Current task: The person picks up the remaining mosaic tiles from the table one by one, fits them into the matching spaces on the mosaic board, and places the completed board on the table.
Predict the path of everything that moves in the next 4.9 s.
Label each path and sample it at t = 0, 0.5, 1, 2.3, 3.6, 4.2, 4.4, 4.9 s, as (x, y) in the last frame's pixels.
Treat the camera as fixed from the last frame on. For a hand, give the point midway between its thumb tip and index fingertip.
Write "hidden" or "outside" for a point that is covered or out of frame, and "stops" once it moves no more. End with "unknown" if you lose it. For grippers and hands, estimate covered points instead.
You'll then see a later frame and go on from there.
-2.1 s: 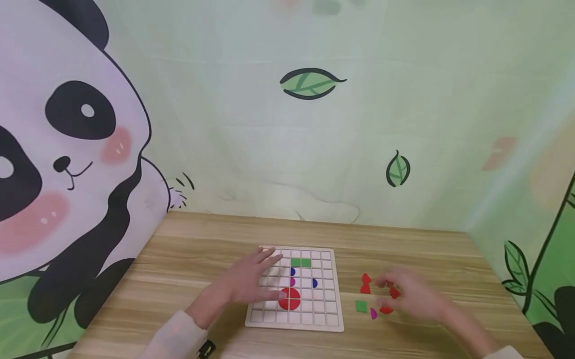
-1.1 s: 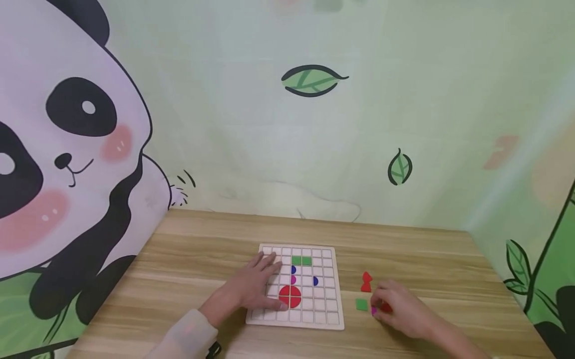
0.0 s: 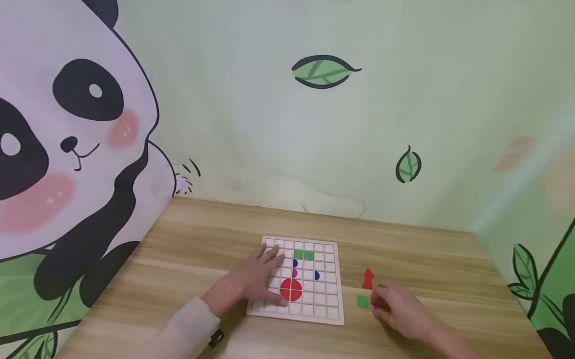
magenta half-circle tile: (375, 310) (371, 309) (370, 310) (340, 274) (319, 266) stops
right hand: (361, 299) (362, 298) (362, 297) (332, 266) (313, 256) (312, 257) (311, 256) (329, 261)

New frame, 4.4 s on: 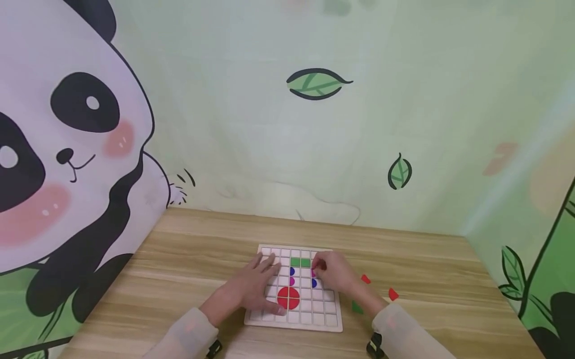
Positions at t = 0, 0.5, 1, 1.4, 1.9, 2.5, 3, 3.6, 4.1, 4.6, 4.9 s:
green square tile: (357, 307) (357, 307) (357, 307) (358, 306) (358, 306) (353, 287) (325, 265) (316, 263) stops
right hand: (308, 263) (326, 268) (344, 292) (348, 298) (348, 297) (342, 278) (320, 259) (311, 255) (311, 256) (333, 257) (350, 267)

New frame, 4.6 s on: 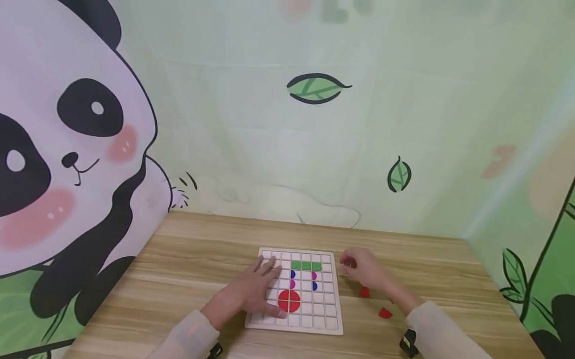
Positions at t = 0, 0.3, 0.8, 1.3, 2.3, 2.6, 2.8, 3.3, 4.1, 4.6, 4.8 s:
red quarter-circle tile: (365, 282) (365, 282) (364, 282) (364, 284) (341, 279) (318, 287) (310, 289) (307, 294) stops
right hand: (333, 260) (351, 270) (354, 274) (355, 275) (335, 270) (315, 277) (308, 280) (303, 283) (303, 286) (340, 274) (352, 280)

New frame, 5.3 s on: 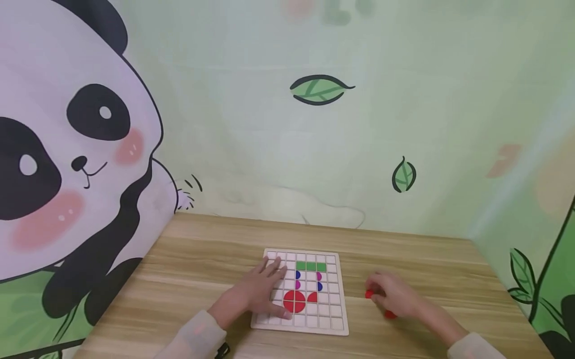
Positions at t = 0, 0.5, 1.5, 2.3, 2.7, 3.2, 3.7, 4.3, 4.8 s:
red quarter-circle tile: (369, 294) (371, 294) (347, 295) (323, 297) stops
right hand: (359, 287) (360, 287) (338, 284) (317, 285) (316, 286) (316, 287) (345, 282) (384, 287) (384, 289)

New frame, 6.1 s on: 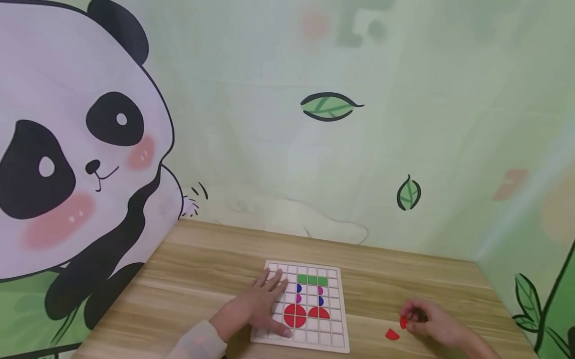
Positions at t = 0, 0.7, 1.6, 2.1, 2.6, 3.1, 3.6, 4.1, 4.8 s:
red quarter-circle tile: (403, 322) (400, 317) (401, 314) (402, 315) (402, 314) (383, 306) (325, 316) (314, 316) (312, 316)
right hand: (390, 310) (389, 306) (388, 304) (387, 305) (388, 304) (371, 295) (321, 303) (309, 304) (308, 306)

